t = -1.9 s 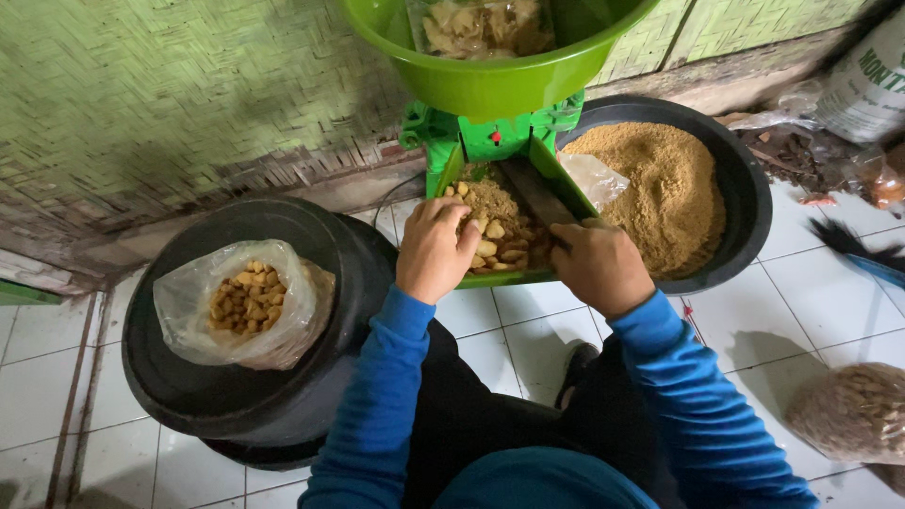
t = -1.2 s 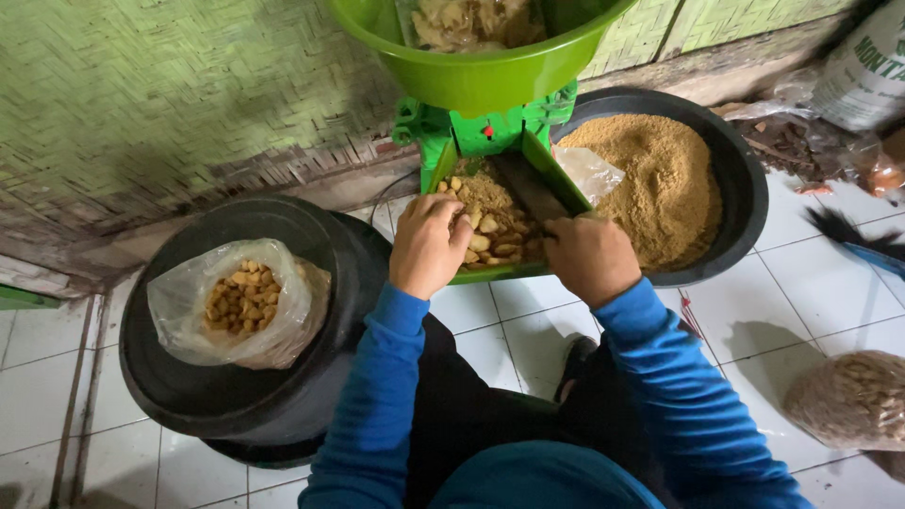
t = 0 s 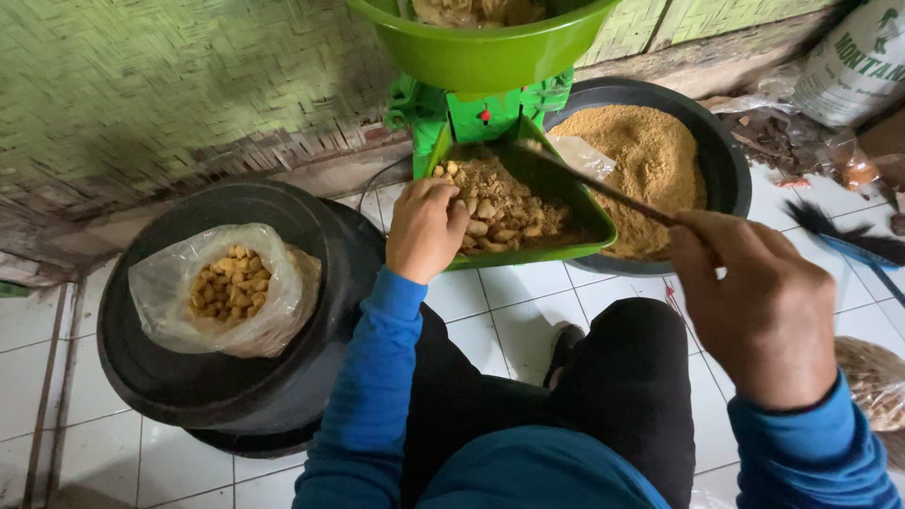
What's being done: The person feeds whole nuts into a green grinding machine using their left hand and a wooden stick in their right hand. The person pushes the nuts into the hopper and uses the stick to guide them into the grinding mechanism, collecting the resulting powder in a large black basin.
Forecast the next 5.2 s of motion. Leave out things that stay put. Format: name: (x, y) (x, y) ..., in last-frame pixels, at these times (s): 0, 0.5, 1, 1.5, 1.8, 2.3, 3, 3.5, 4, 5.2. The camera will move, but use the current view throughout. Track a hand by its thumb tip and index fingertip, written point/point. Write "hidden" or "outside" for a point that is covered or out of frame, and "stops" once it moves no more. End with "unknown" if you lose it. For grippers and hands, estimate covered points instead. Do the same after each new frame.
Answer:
flat dark wooden stick: (618, 197) (620, 203) (767, 186) (640, 240) (594, 262) (600, 256) (608, 248) stops
left hand: (461, 204)/(454, 190) (461, 203)/(454, 191) (463, 202)/(457, 190) (461, 198)/(455, 184) (461, 195)/(455, 179) (463, 196)/(456, 179) (461, 192)/(455, 176) (459, 189)/(454, 174) (450, 195)/(443, 174) (453, 306)/(493, 295)
right hand: (679, 235)/(690, 222) (696, 242)/(710, 229) (866, 309)/(838, 307) (669, 245)/(671, 248) (614, 263)/(609, 252) (595, 266)/(608, 259) (573, 308)/(579, 299) (570, 322)/(572, 311) (573, 323)/(575, 311) (536, 337)/(532, 322)

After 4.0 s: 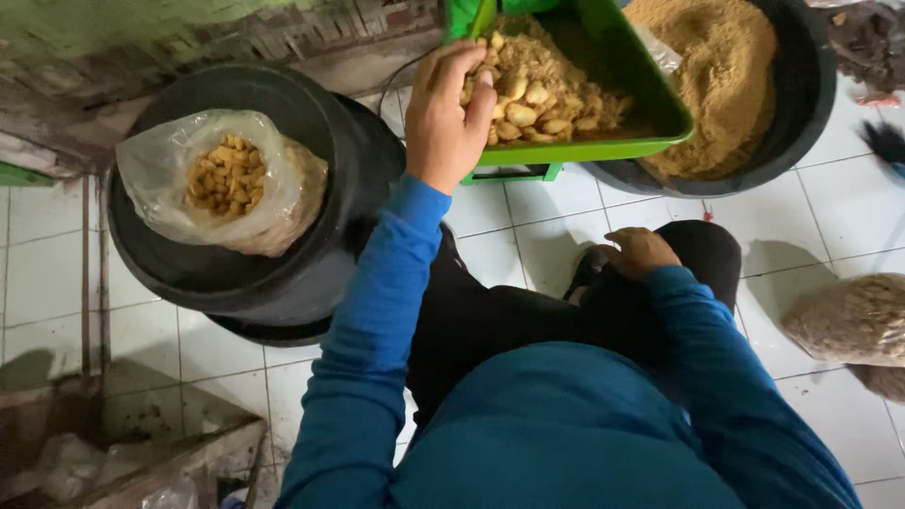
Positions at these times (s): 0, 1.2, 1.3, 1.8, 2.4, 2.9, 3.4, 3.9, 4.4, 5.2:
left hand: (483, 78)/(476, 49) (477, 219)/(521, 211) (483, 222)/(501, 209) (529, 273)/(504, 240) (531, 269)/(507, 235) (534, 270)/(517, 240) stops
right hand: (603, 249)/(607, 237) (562, 260)/(559, 245) (571, 267)/(571, 253) (571, 295)/(568, 267) (568, 297)/(564, 270) (571, 297)/(566, 273) (568, 299)/(565, 278) stops

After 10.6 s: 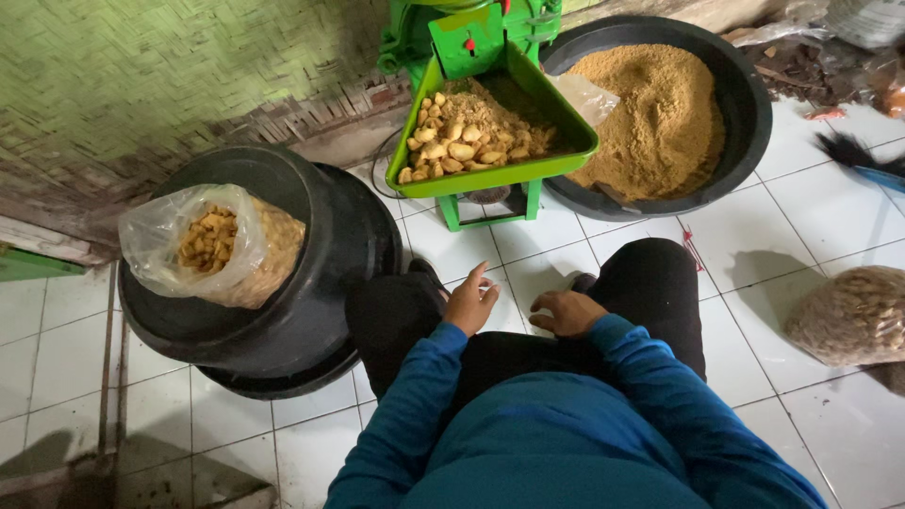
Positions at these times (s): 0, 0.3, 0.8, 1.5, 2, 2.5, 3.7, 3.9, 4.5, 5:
left hand: (499, 289)/(485, 262) (497, 288)/(485, 263) (494, 287)/(482, 262) (490, 285)/(481, 263) (491, 285)/(483, 263) (492, 284)/(483, 262) (485, 275)/(478, 253) (471, 270)/(464, 247) (453, 138)/(453, 125) (467, 138)/(462, 133)

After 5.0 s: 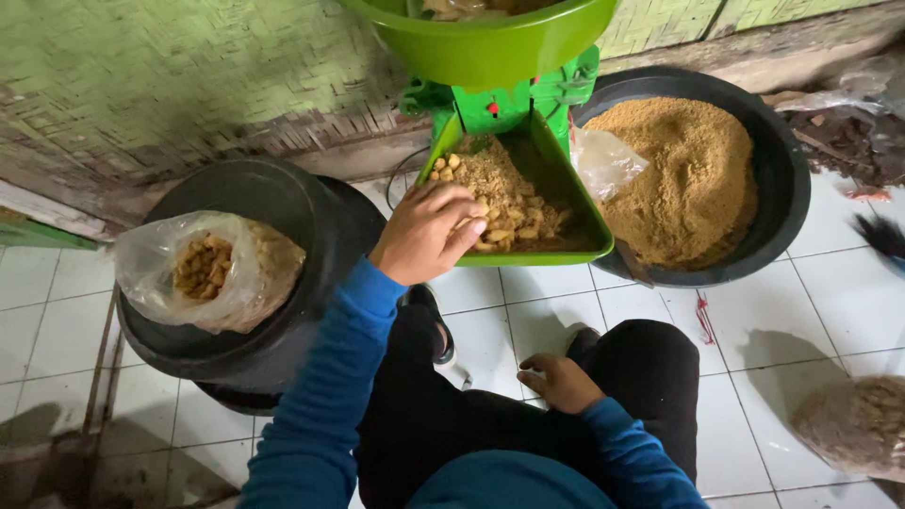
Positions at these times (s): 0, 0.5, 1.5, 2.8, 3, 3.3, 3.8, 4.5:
heap of pale nuts and crumbs: (495, 202) (495, 202) (485, 205) (474, 210) (480, 215) (487, 185) (461, 215) (487, 201)
left hand: (482, 226)/(478, 216) (464, 226)/(463, 216) (501, 183)/(498, 185) (513, 177)/(502, 176) (534, 197)/(524, 198) (545, 216)/(554, 215) (483, 165)/(473, 164) (557, 203)/(561, 199)
right hand: (522, 376)/(523, 371) (525, 367)/(527, 363) (527, 353)/(527, 353) stops

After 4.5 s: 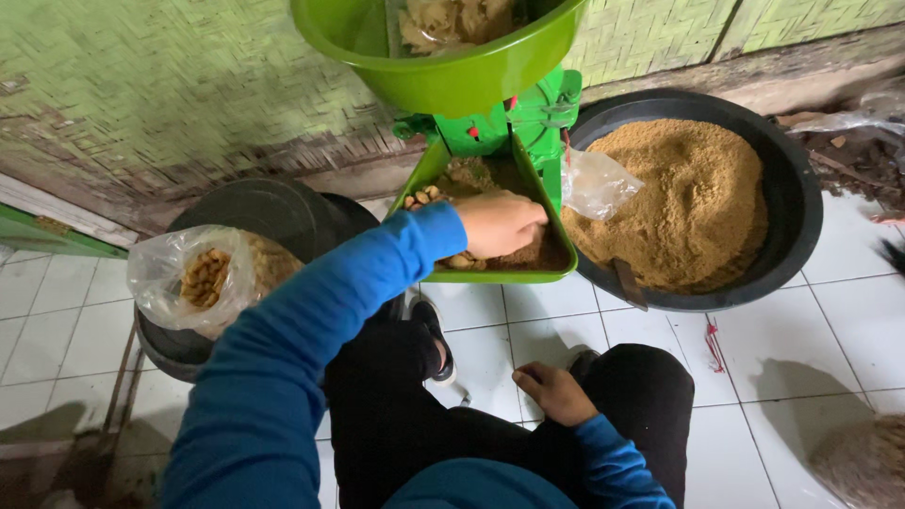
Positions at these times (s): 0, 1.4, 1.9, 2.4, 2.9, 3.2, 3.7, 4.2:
left hand: (532, 228)/(538, 224) (468, 179)/(478, 179) (467, 185)/(465, 184) (523, 207)/(516, 207) (501, 249)/(518, 244) (453, 269)/(476, 254) (493, 182)/(491, 178) (510, 187)/(511, 187)

